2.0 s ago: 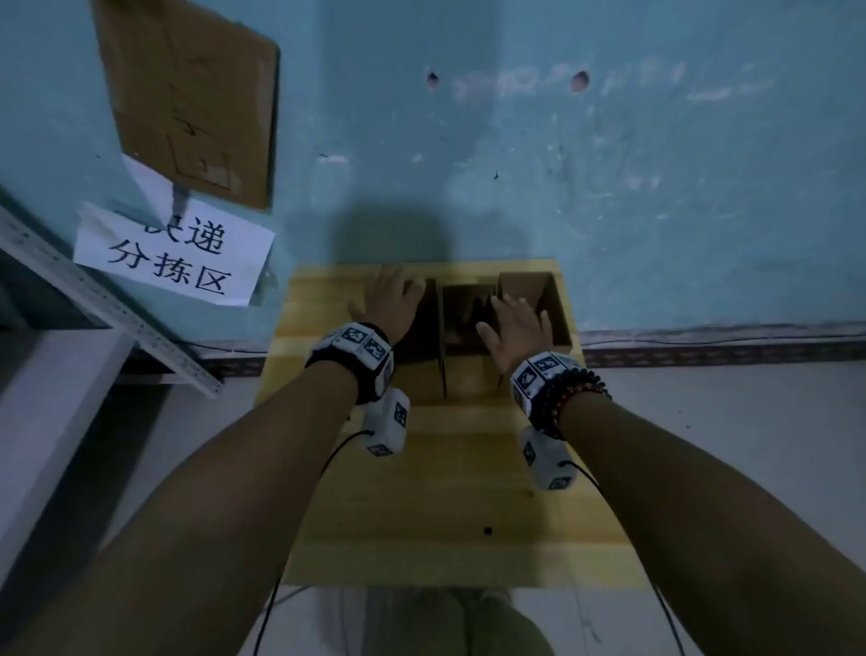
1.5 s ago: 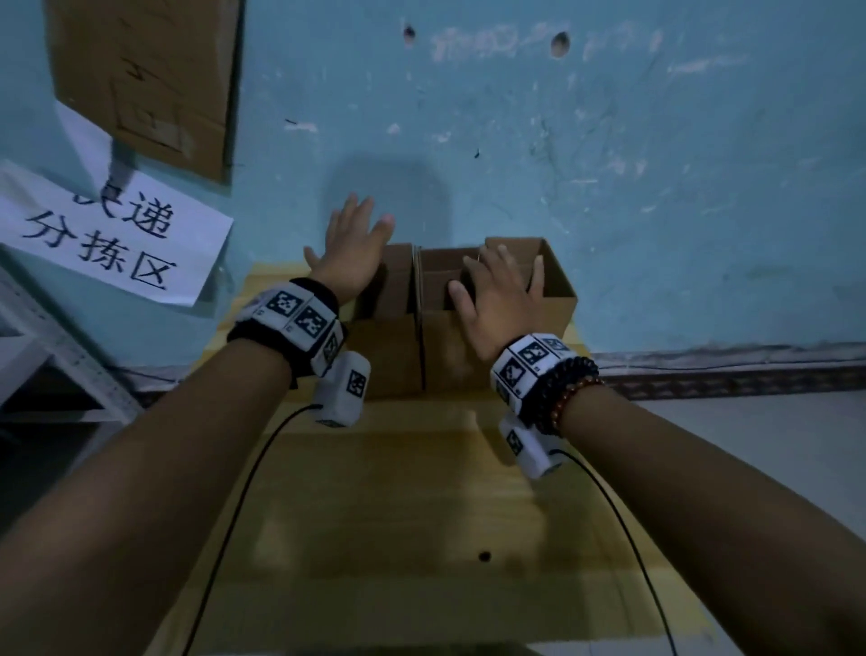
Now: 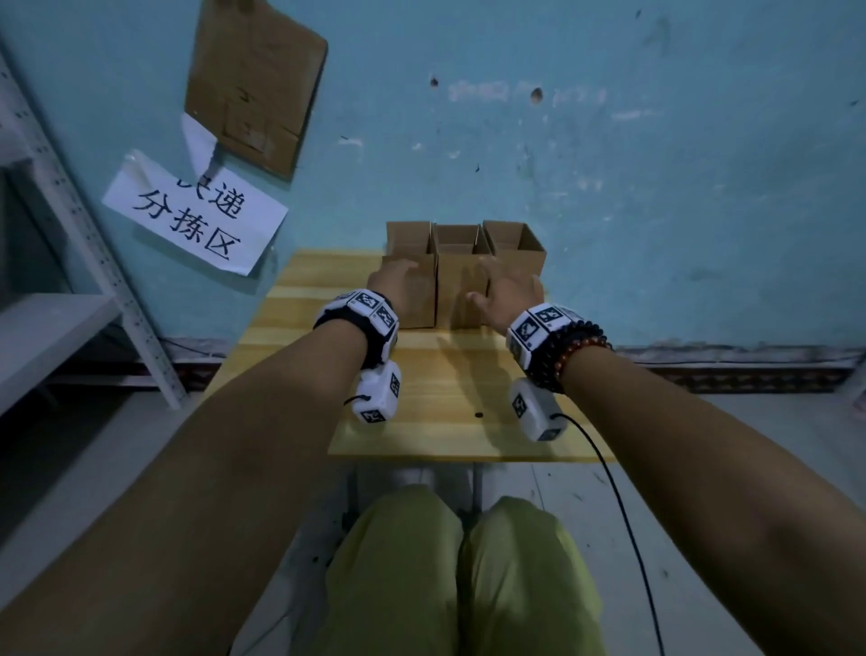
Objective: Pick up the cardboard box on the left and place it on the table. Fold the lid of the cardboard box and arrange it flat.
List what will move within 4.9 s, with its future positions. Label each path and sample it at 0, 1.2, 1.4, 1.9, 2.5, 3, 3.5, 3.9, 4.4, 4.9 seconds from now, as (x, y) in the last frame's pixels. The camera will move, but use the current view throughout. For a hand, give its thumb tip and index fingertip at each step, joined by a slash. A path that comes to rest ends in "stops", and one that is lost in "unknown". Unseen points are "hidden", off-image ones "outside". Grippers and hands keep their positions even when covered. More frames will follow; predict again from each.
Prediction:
brown cardboard box: (411, 276) (375, 285) (382, 281) (402, 283) (449, 316) (460, 341) (469, 354) stops
left hand: (402, 288)/(410, 264) (350, 226)/(345, 243) (341, 213)/(332, 235) (342, 300)/(359, 296) (381, 249)/(379, 249) (465, 315)/(452, 269) (465, 306)/(470, 298) (463, 311)/(452, 318) (458, 309)/(458, 296) (458, 309)/(455, 310)
right hand: (470, 295)/(480, 259) (431, 336)/(449, 288) (421, 339)/(449, 274) (444, 312)/(485, 241) (461, 325)/(471, 241) (462, 348)/(459, 267) (467, 352)/(470, 283) (450, 361)/(463, 280) stops

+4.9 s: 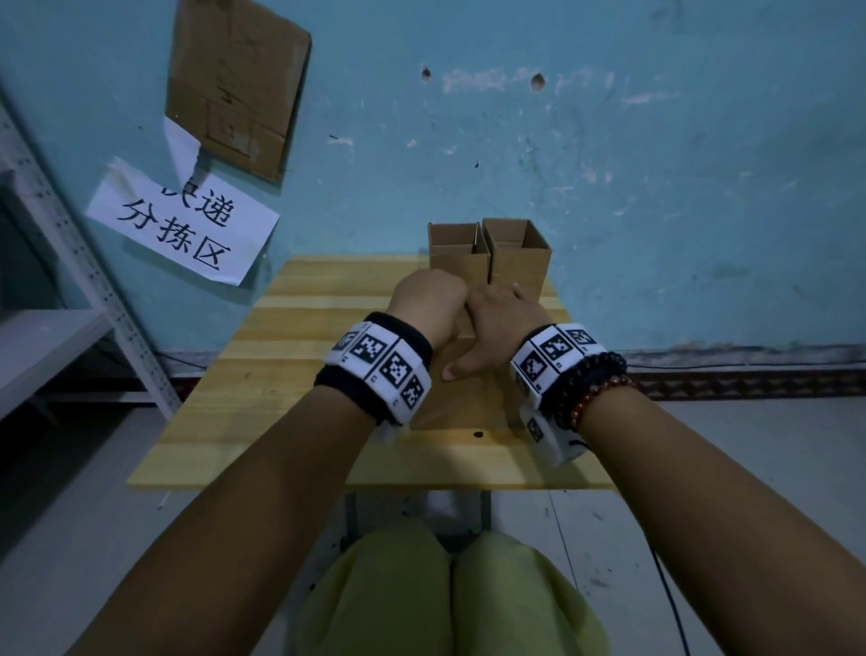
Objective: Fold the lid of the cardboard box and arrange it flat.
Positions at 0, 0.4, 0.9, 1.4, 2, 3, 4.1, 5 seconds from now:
left hand: (447, 315)/(445, 315) (429, 309)/(428, 322) (458, 307)/(442, 309) (438, 294)/(434, 306) (421, 298)/(426, 308) (438, 294)/(456, 289) (430, 291)/(427, 302) (434, 299)/(416, 308)

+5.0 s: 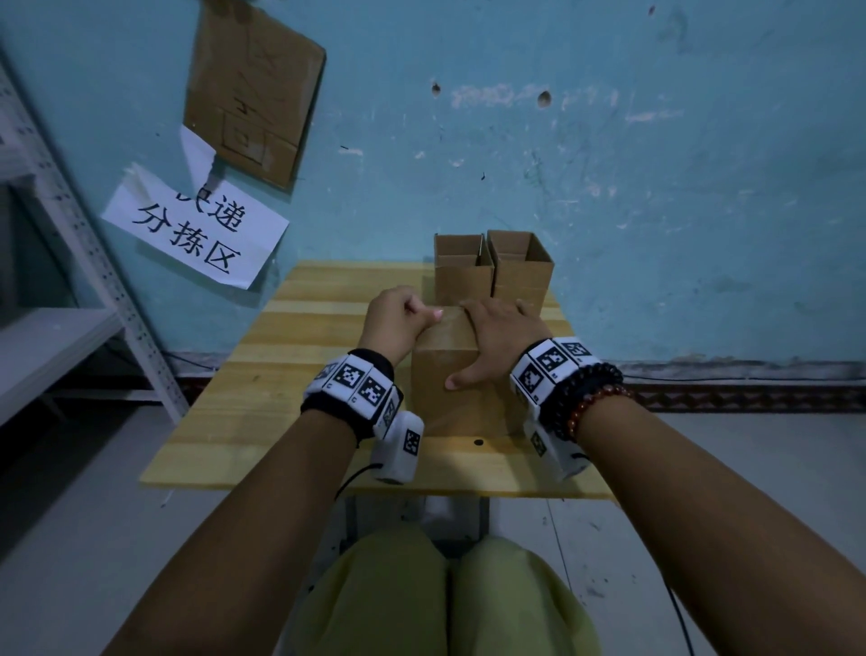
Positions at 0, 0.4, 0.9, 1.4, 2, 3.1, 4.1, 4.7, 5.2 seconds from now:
left hand: (439, 310)/(422, 320) (438, 307)/(436, 289) (434, 303)/(429, 312) (430, 307)/(409, 317) (403, 322)/(409, 333) (426, 312)/(412, 322) (433, 305)/(424, 315) (410, 303)/(409, 314) (395, 321)/(411, 333)

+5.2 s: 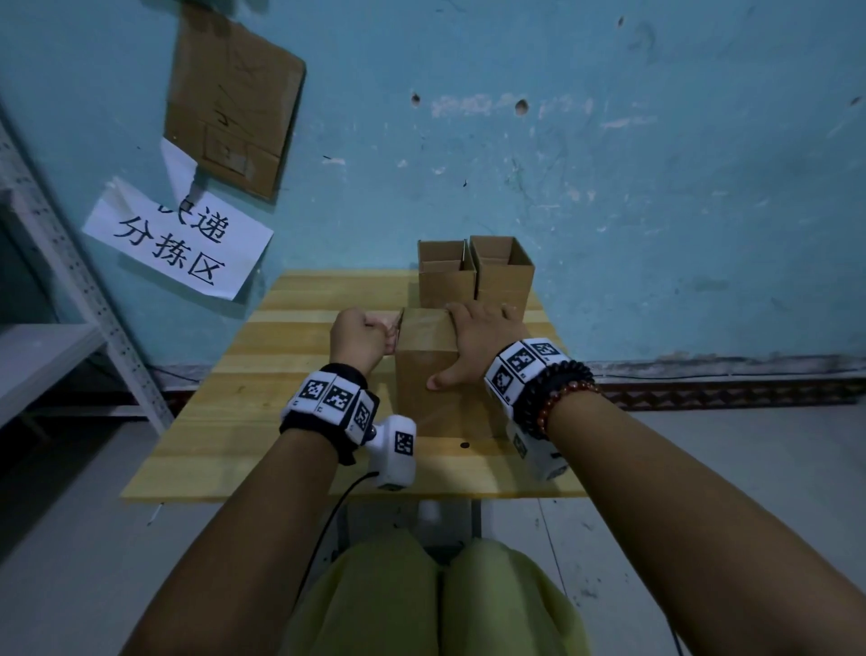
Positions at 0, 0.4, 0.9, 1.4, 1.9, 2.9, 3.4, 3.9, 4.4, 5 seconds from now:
left hand: (378, 327)/(394, 338) (380, 344)/(397, 345) (378, 326)/(393, 330) (393, 332)/(397, 336) (390, 338)/(399, 327) (391, 338)/(398, 339) (380, 340)/(391, 343) (379, 340)/(390, 363) (388, 335)/(389, 345) (391, 343)/(398, 344)

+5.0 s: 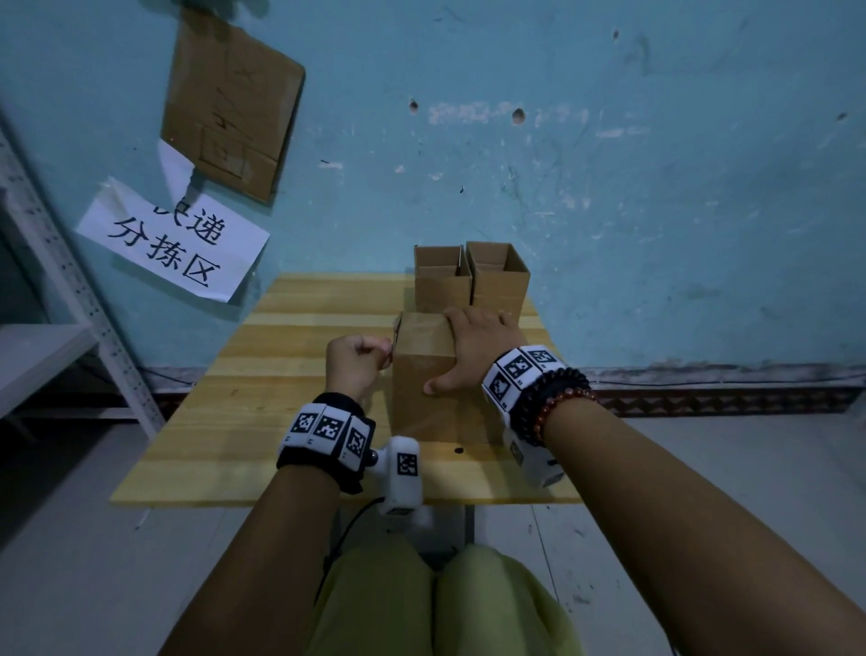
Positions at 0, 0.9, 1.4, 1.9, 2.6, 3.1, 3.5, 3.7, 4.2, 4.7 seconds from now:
brown cardboard box: (445, 377) (444, 378) (444, 377) (424, 331) (432, 366) (430, 361) stops
left hand: (386, 348)/(394, 348) (388, 352)/(382, 363) (388, 353)/(386, 359) (399, 269)/(401, 258) (472, 325)/(468, 322) (468, 320)/(456, 322) (442, 313)/(444, 309) (454, 321)/(451, 324) (455, 328)/(451, 318) (452, 318)/(440, 311)
right hand: (421, 389)/(443, 312) (421, 388)/(443, 311) (421, 388)/(442, 311) (422, 344)/(462, 268) (438, 375)/(469, 307) (436, 376)/(460, 308) stops

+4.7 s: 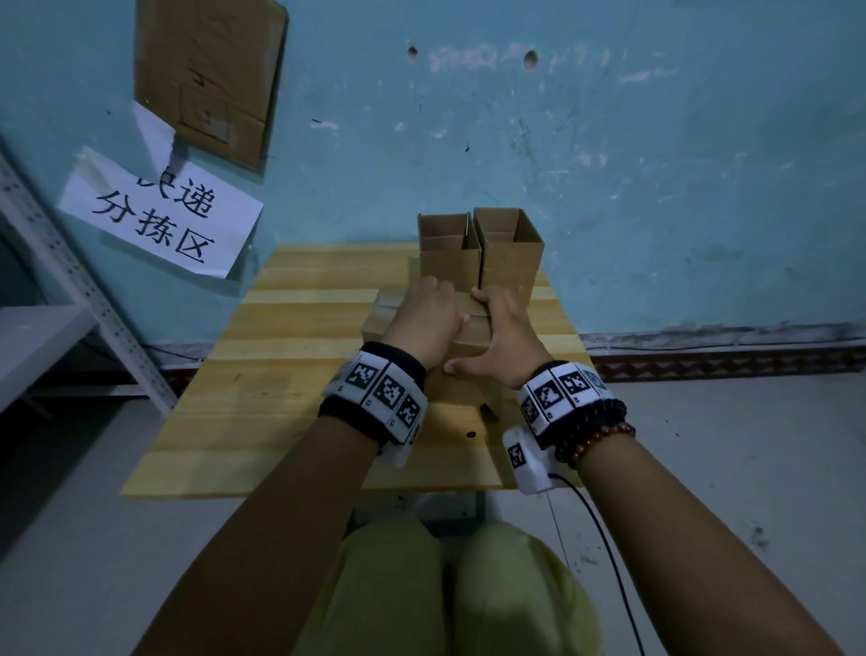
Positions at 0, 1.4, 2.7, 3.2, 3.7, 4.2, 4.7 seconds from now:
left hand: (462, 300)/(449, 292) (450, 308)/(435, 287) (450, 308)/(448, 297) (437, 296)/(431, 289) (437, 302)/(430, 300) (441, 300)/(442, 312) (440, 297)/(422, 283)
right hand: (444, 366)/(473, 291) (447, 360)/(470, 289) (452, 365)/(475, 302) (452, 367)/(469, 297) (463, 366)/(474, 293) (430, 359)/(436, 290) (422, 360)/(430, 289)

